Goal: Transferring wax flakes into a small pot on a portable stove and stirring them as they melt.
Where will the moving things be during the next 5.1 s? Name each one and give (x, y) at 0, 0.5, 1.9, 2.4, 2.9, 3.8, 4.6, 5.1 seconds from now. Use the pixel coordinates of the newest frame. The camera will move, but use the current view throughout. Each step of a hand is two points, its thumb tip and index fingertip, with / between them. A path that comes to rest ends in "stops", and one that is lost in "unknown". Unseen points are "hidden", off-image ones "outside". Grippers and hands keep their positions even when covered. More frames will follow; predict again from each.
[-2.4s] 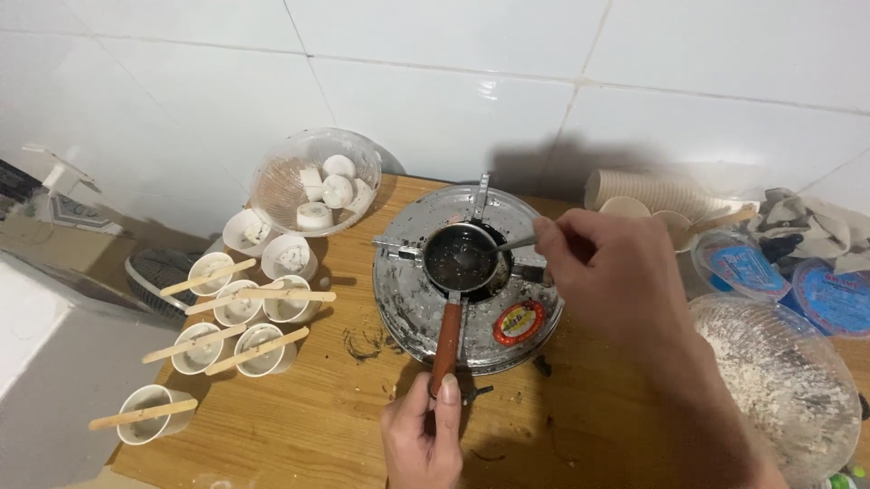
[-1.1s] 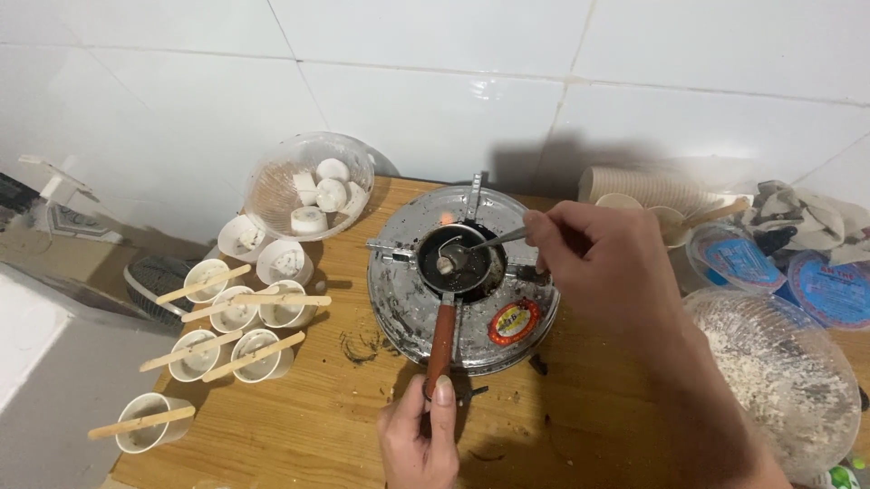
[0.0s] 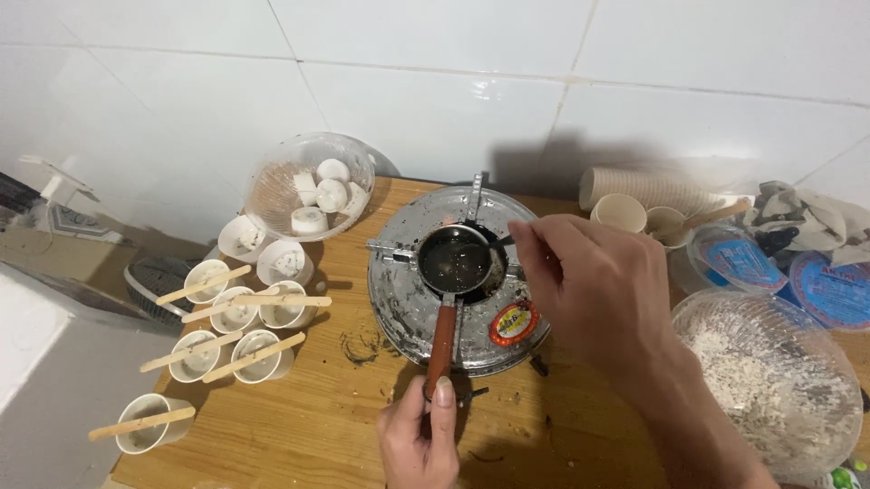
small metal spoon: (498, 243) (485, 255) (483, 243) (480, 246) (482, 248) (486, 252) stops
left hand: (446, 389)/(447, 419) (445, 389)/(447, 414) (445, 389)/(447, 413) (436, 389)/(449, 416) (434, 366)/(463, 411) (437, 366)/(465, 405) (435, 363)/(443, 421) (429, 369)/(454, 413)
right hand: (516, 228)/(539, 253) (505, 237)/(527, 279) (500, 239)/(503, 248) (494, 241)/(509, 257) (491, 247)/(494, 247) (497, 244)/(520, 256) (500, 242)/(521, 265) (499, 251)/(523, 266)

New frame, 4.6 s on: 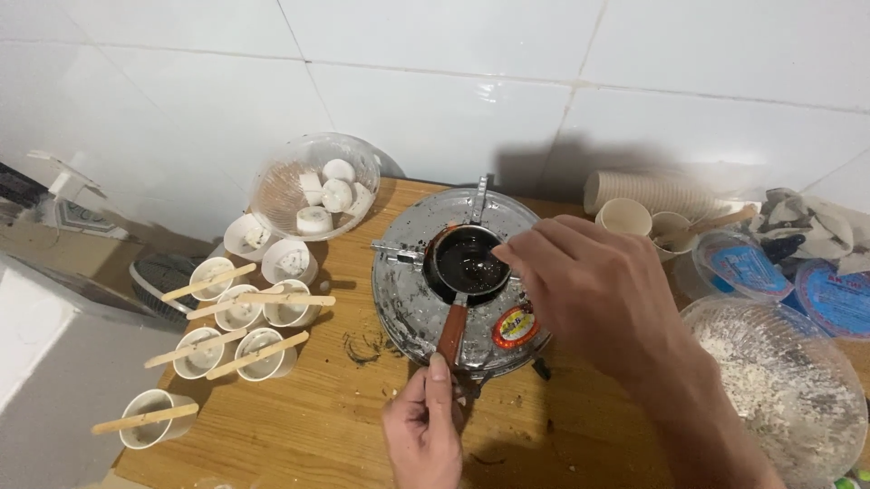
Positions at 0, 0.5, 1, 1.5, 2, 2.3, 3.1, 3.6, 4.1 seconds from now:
small metal spoon: (489, 255) (490, 259) (485, 258) (487, 261) (491, 260) (486, 262) (506, 246) (503, 258) (507, 242)
left hand: (439, 363)/(445, 422) (432, 370)/(457, 414) (431, 368)/(452, 419) (429, 370)/(458, 411) stops
right hand: (506, 244)/(527, 267) (504, 253)/(529, 269) (500, 256)/(517, 261) (515, 249)/(509, 265) (510, 253)/(520, 262) (523, 247)/(511, 267) (527, 227)/(556, 260) (531, 227)/(552, 271) (554, 203)/(552, 247)

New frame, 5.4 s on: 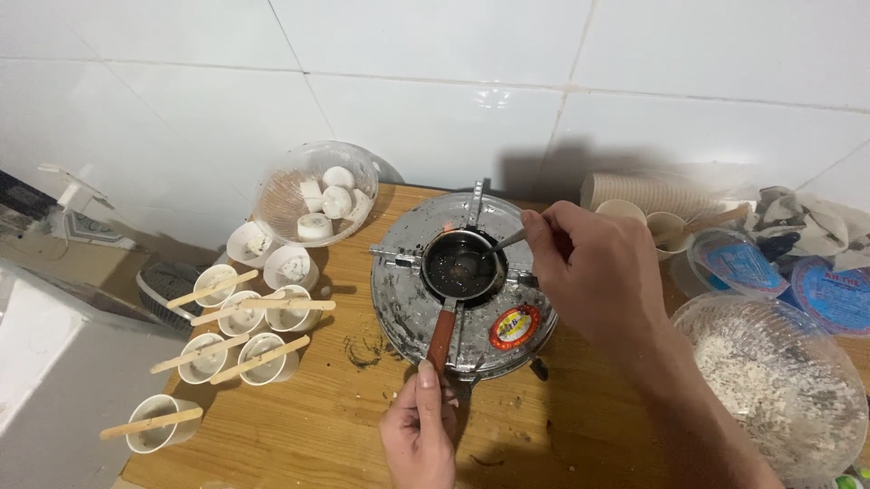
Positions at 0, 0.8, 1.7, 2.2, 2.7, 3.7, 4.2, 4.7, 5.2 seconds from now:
small metal spoon: (500, 244) (497, 242) (492, 238) (485, 238) (481, 239) (485, 236) (476, 242) (473, 247) (486, 252)
left hand: (424, 372)/(458, 406) (424, 372)/(456, 410) (429, 374)/(451, 421) (427, 371)/(436, 427) (428, 373)/(436, 427) (430, 372)/(441, 427) (428, 371)/(435, 427) (433, 370)/(434, 428) (432, 372)/(428, 430)
right hand: (528, 218)/(559, 260) (522, 220)/(543, 254) (509, 223)/(529, 253) (498, 230)/(501, 242) (496, 237)/(506, 250) (502, 226)/(517, 245) (492, 233)/(506, 250) (485, 240)/(515, 269) (531, 240)/(507, 259)

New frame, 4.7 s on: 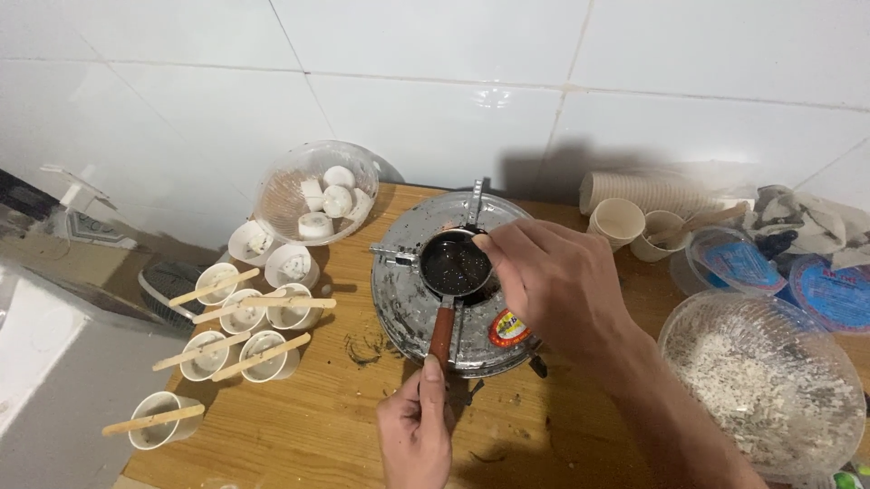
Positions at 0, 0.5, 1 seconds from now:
small metal spoon: (472, 243) (485, 248) (488, 251)
right hand: (484, 236)/(514, 265) (529, 236)/(506, 254) (512, 241)/(516, 257)

